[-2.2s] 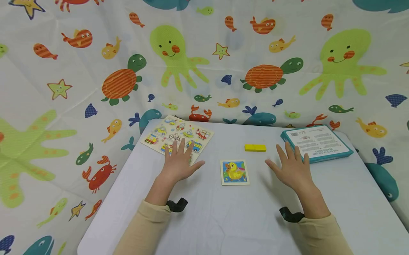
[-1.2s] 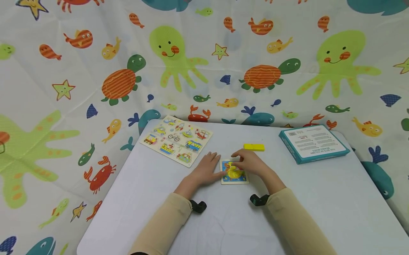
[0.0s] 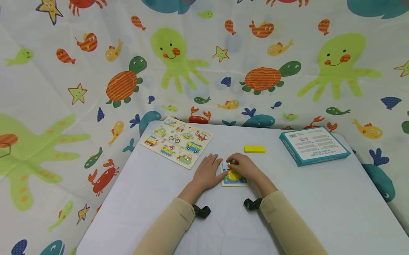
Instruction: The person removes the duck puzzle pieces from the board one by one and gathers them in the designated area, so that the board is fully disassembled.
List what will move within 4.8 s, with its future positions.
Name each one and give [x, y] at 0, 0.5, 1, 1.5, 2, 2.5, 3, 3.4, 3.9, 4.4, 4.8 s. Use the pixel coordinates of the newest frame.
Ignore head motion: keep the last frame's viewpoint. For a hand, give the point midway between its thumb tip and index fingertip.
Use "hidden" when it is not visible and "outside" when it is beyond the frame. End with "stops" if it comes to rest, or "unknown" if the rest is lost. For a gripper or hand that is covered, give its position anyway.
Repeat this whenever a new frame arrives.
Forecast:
blue puzzle piece with orange beak: [228, 166] [228, 166] [229, 164] [246, 159] [255, 162] [257, 164] [257, 164] [257, 164] [257, 164] hidden hidden
right hand: [224, 165] [224, 164] [228, 161] [246, 157] [256, 160] [255, 162] [255, 161] [256, 161] [253, 159] [237, 161] [229, 163]

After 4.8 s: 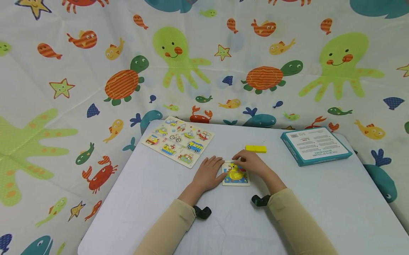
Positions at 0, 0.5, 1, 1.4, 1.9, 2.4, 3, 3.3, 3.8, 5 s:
yellow duck head puzzle piece: [235, 167] [235, 167] [234, 167] [234, 167] [234, 166] [234, 166] [234, 166] [234, 164] [248, 159] [269, 163]
right hand: [230, 162] [228, 165] [227, 167] [227, 166] [228, 165] [230, 162] [230, 162] [231, 160] [244, 155] [266, 160]

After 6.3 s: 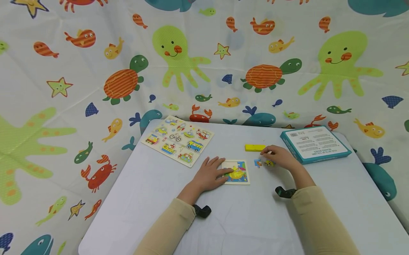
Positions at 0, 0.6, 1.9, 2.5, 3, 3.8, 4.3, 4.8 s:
blue, green and pink corner puzzle piece: [242, 166] [242, 166] [242, 166] [241, 166] [241, 164] [258, 158] [279, 159] [283, 163]
right hand: [259, 156] [242, 161] [237, 165] [237, 162] [236, 161] [255, 154] [275, 154] [280, 159]

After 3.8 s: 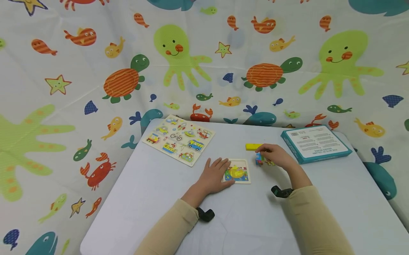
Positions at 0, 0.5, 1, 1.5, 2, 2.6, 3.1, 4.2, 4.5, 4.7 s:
blue, green and pink corner puzzle piece: [259, 157] [280, 158] [283, 162] stops
right hand: [255, 153] [276, 153] [281, 158] [280, 159] [280, 159] [263, 157] [238, 162] [227, 168] stops

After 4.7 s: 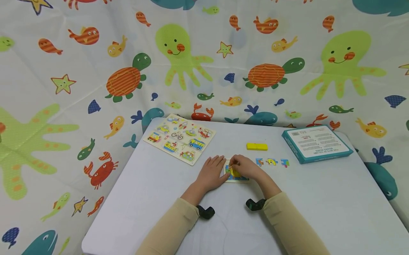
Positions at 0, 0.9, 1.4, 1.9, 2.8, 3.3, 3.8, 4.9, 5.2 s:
blue and yellow edge puzzle piece: [229, 170] [231, 168] [245, 165] [260, 165] [261, 170] stops
right hand: [228, 166] [230, 164] [243, 161] [258, 164] [261, 168] [256, 166] [239, 165] [232, 167] [233, 166]

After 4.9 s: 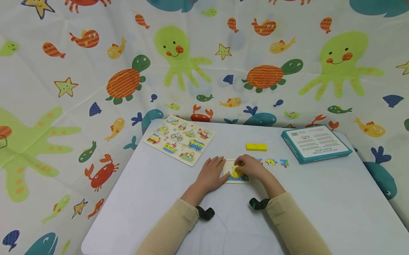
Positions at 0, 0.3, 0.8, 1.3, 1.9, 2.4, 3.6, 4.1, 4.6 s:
yellow duck body puzzle piece: [237, 171] [237, 171] [237, 170] [237, 171] [237, 171] [238, 171] [273, 170] stops
right hand: [232, 168] [232, 167] [233, 165] [234, 166] [233, 166] [234, 165] [270, 165] stops

